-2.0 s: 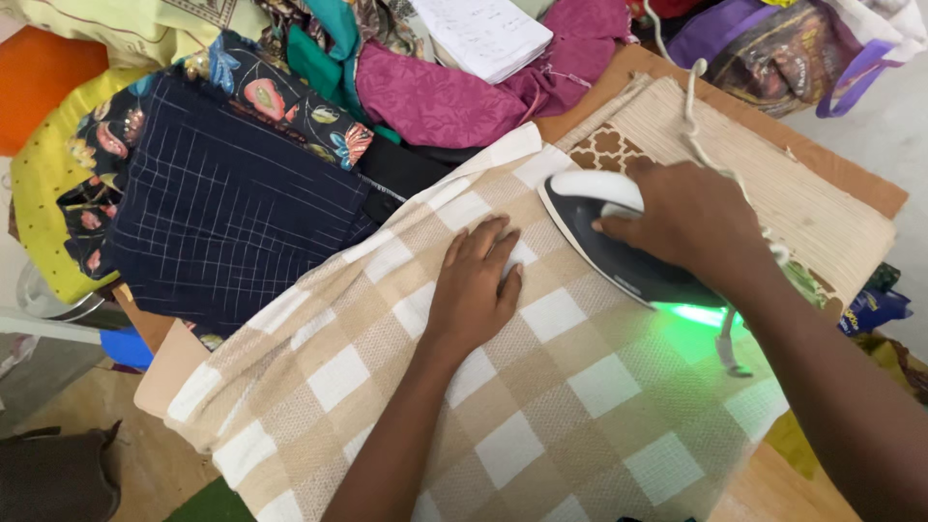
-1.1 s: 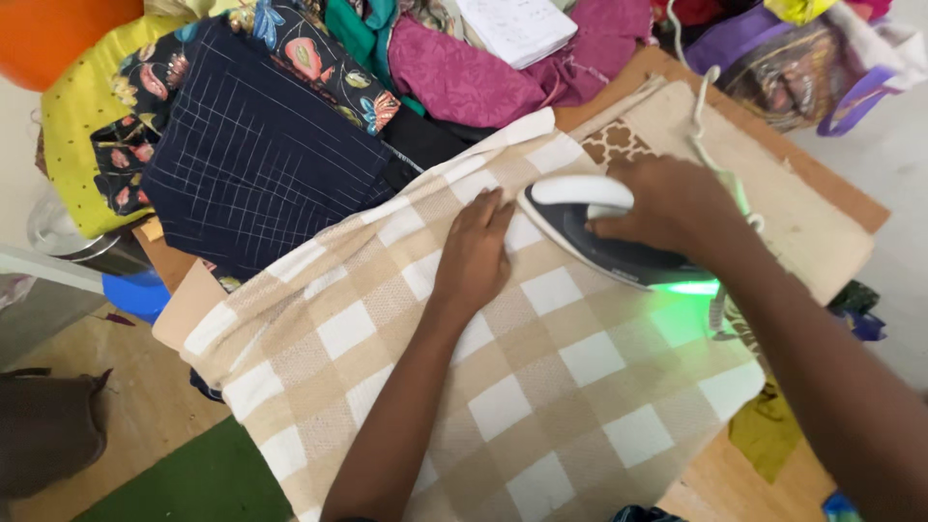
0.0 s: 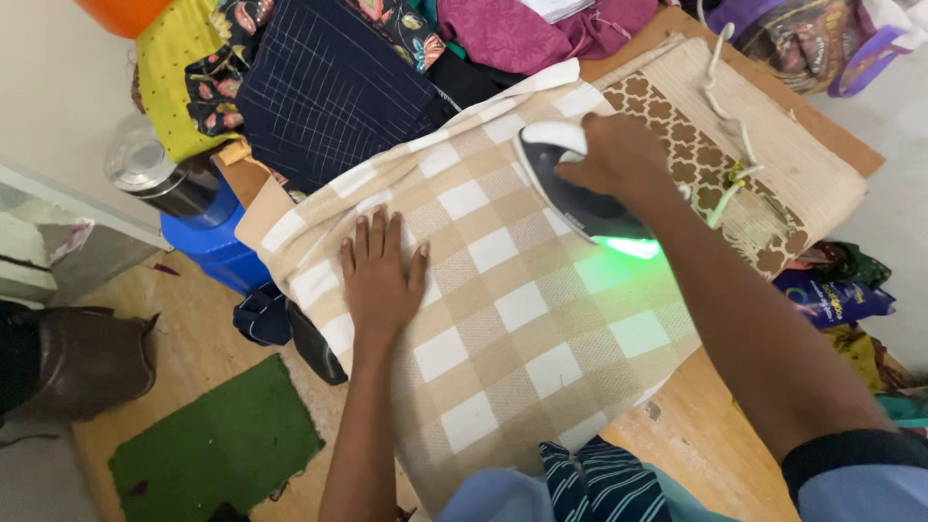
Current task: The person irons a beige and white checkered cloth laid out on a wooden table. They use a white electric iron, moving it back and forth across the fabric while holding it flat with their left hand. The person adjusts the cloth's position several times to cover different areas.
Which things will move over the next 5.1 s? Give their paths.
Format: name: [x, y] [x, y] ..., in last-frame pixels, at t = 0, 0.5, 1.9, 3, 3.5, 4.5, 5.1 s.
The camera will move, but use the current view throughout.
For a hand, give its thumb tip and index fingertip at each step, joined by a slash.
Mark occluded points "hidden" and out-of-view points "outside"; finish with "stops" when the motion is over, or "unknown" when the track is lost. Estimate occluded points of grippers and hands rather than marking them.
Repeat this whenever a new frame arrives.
white and dark grey electric iron: [586, 188] [541, 259] [627, 286] [651, 250] [683, 297] [516, 370] [441, 259]
left hand: [422, 248]/[394, 215] [420, 252]/[395, 216] [493, 253]/[474, 219] [498, 248]/[480, 217] [495, 256]/[480, 227] [360, 301]/[322, 275] [322, 307]/[311, 274]
right hand: [560, 172]/[588, 140] [514, 253]/[538, 212] [597, 264]/[639, 248] [631, 231]/[657, 207] [660, 276]/[687, 248] [488, 378]/[503, 337] [421, 264]/[426, 219]

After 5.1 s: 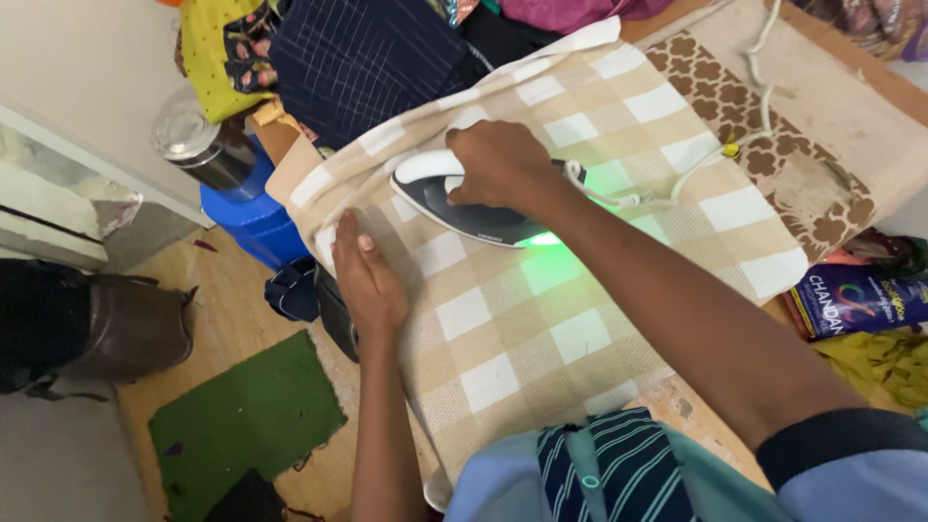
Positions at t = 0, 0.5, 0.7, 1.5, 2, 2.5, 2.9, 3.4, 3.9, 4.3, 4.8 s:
white and dark grey electric iron: [476, 197] [488, 242] [498, 260] [515, 326] [447, 238] [542, 170] [588, 200] [586, 250] [588, 223] [591, 158] [593, 187]
left hand: [363, 235]/[351, 210] [351, 233]/[345, 210] [324, 241]/[341, 211] [300, 248]/[337, 218] [324, 252]/[333, 211] [434, 238]/[380, 213] [497, 238]/[455, 201] [470, 243]/[452, 207] [473, 243]/[452, 208] [475, 244]/[452, 208] [468, 235]/[455, 210]
right hand: [456, 201]/[461, 157] [472, 249]/[477, 204] [484, 276]/[488, 230] [508, 363]/[486, 319] [430, 248]/[423, 207] [520, 170]/[524, 125] [566, 198]/[572, 150] [567, 253]/[568, 211] [569, 224]/[578, 187] [572, 152]/[592, 119] [572, 181]/[589, 146]

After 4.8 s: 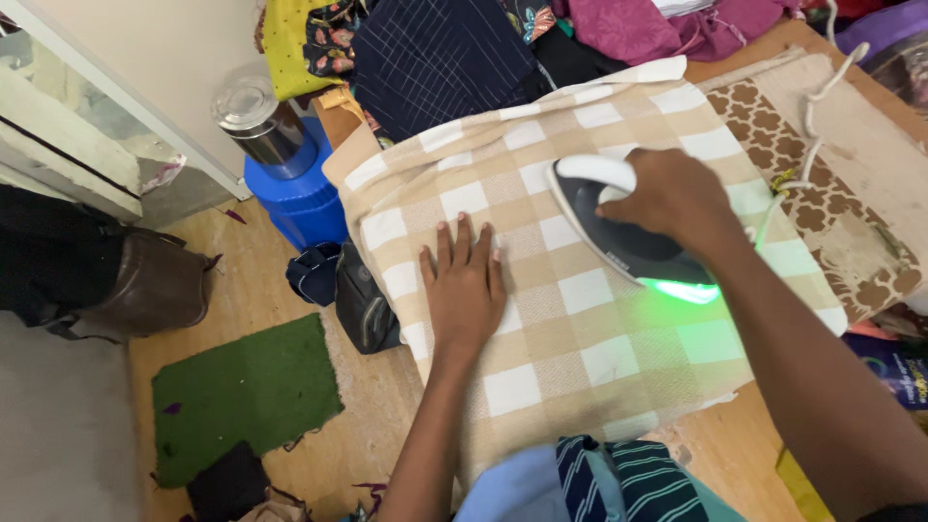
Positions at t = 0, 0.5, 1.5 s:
white and dark grey electric iron: [626, 225] [601, 278] [766, 263]
left hand: [494, 253]/[485, 225] [483, 260]/[469, 224] [613, 271]/[547, 227]
right hand: [606, 216]/[628, 183] [577, 280]/[599, 239] [749, 252]/[775, 227]

